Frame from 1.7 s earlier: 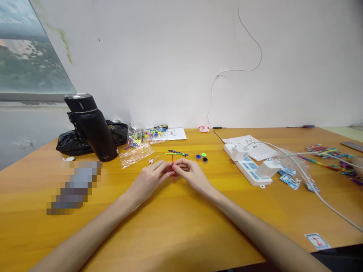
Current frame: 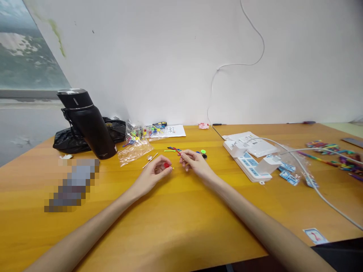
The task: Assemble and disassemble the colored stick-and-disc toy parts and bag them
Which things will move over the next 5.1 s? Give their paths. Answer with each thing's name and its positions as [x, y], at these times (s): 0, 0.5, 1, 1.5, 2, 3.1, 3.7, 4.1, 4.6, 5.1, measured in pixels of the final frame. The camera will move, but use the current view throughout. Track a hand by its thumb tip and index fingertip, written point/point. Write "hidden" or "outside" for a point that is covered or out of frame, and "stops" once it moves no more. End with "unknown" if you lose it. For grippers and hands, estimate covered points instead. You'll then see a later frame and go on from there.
red toy stick: [181, 154] [174, 148] stops
red toy disc: [167, 165] [171, 176] [170, 168] [175, 166] hidden [211, 151] stops
yellow toy stick: hidden hidden hidden hidden [165, 167] [165, 176] [166, 170] [166, 172] [170, 170] [170, 168]
yellow toy disc: hidden hidden hidden hidden [162, 167] [164, 177] [165, 170] [165, 171] [167, 174] [167, 174]
left hand: [172, 168]/[170, 167] [179, 180]/[180, 178] [173, 172]/[174, 167] [175, 173]/[172, 163] [157, 172]/[161, 168] [159, 182]/[172, 169] [166, 172]/[164, 170] [166, 173]/[165, 171] [169, 178]/[167, 174] [169, 178]/[164, 174]
right hand: [180, 154]/[178, 156] [176, 149]/[172, 149] [174, 154]/[172, 153] [175, 168]/[173, 166] [213, 144]/[211, 144] [174, 172]/[171, 172] [164, 182]/[165, 171] [168, 176]/[167, 172] [169, 173]/[173, 178] [167, 173]/[171, 177]

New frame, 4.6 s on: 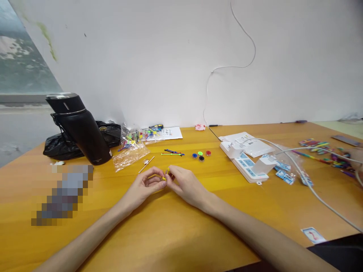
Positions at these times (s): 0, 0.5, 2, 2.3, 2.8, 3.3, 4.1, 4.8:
yellow toy stick: [167, 174] [167, 172] [158, 174] [159, 173] [162, 183] [164, 178] [170, 160] [171, 152]
yellow toy disc: [164, 178] [163, 178] [161, 179] [161, 177] [163, 187] [161, 184] [159, 181] [156, 178]
left hand: [166, 182]/[164, 178] [166, 182]/[161, 179] [161, 177]/[160, 175] [164, 181]/[160, 178] [167, 191]/[166, 188] [166, 186]/[162, 184] [167, 184]/[165, 182] [164, 182]/[152, 176]
right hand: [166, 177]/[170, 182] [163, 178]/[167, 181] [166, 185]/[160, 179] [162, 186]/[160, 176] [165, 192]/[163, 186] [164, 185]/[164, 185] [173, 163]/[172, 163] [160, 167]/[160, 167]

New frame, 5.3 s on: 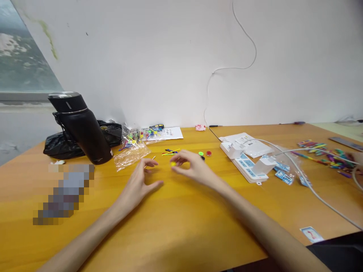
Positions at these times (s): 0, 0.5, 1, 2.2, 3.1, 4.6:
yellow toy disc: [173, 164] [214, 161] stops
white toy stick: [151, 159] [151, 164] [164, 162] [159, 172] [166, 174] [171, 173]
white toy disc: [149, 161] [150, 161] [162, 162] [162, 178] hidden [169, 179]
left hand: [161, 178]/[156, 166] [148, 171]/[145, 170] [155, 169]/[153, 173] [163, 175]/[165, 176] [170, 185]/[169, 185] [166, 191]/[172, 184]
right hand: [174, 167]/[173, 163] [217, 164]/[215, 162] [179, 166]/[176, 163] [168, 180]/[161, 175] [164, 179]/[167, 178] [167, 178]/[168, 181]

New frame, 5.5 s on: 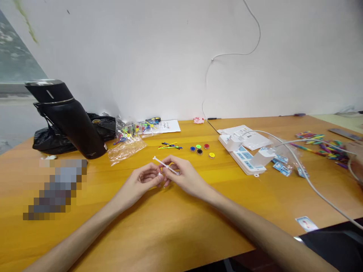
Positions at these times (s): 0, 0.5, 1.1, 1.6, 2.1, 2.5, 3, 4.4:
white toy stick: [166, 165] [172, 154] [164, 147] stops
white toy disc: [159, 175] [157, 174] [154, 171] [156, 168] [198, 130] [197, 140] stops
left hand: [165, 176]/[164, 177] [163, 177]/[160, 175] [159, 172]/[153, 170] [155, 165]/[156, 163] [153, 163]/[159, 169] [154, 165]/[159, 170] [152, 163]/[155, 170] [158, 177]/[162, 180]
right hand: [162, 170]/[160, 169] [171, 153]/[165, 154] [168, 146]/[163, 143] [158, 173]/[155, 167] [196, 132]/[196, 130] [198, 143]/[199, 142] [207, 140]/[206, 146] [189, 164]/[194, 169]

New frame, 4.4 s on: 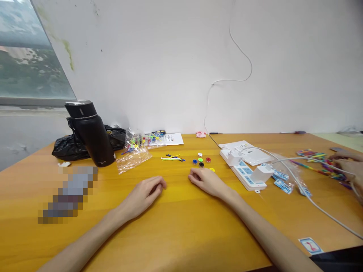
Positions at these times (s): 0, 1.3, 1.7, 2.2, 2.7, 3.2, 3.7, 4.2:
green toy stick: [171, 159] [171, 159] [171, 159] [173, 158] [171, 165] [184, 169] [184, 173] [176, 184]
green toy disc: [200, 159] [200, 159] [201, 160] [201, 156] [176, 179] [175, 180] [172, 172] [173, 176]
left hand: [162, 187]/[166, 191] [239, 261]/[241, 260] [167, 167]/[172, 167] [170, 161]/[171, 161] [169, 167]/[168, 171] [169, 173]/[175, 173] [176, 177]/[177, 170] [177, 181]/[178, 173]
right hand: [191, 176]/[196, 181] [201, 161]/[197, 159] [199, 161]/[197, 161] [201, 157]/[198, 155] [176, 182]/[173, 178] [185, 165]/[184, 171] [183, 169]/[186, 174] [177, 177]/[177, 177]

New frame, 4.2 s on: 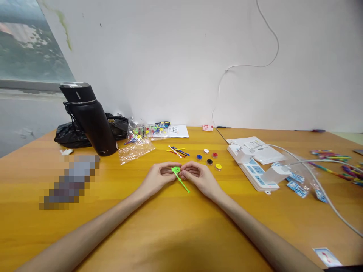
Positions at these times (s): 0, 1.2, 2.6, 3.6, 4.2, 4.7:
green toy stick: [181, 181] [185, 191] [191, 167] [181, 173] stops
right hand: [181, 172]/[181, 172] [189, 191]/[189, 194] [191, 163]/[192, 165] [181, 173]/[183, 171] [183, 171]/[185, 166] [184, 170]/[182, 161]

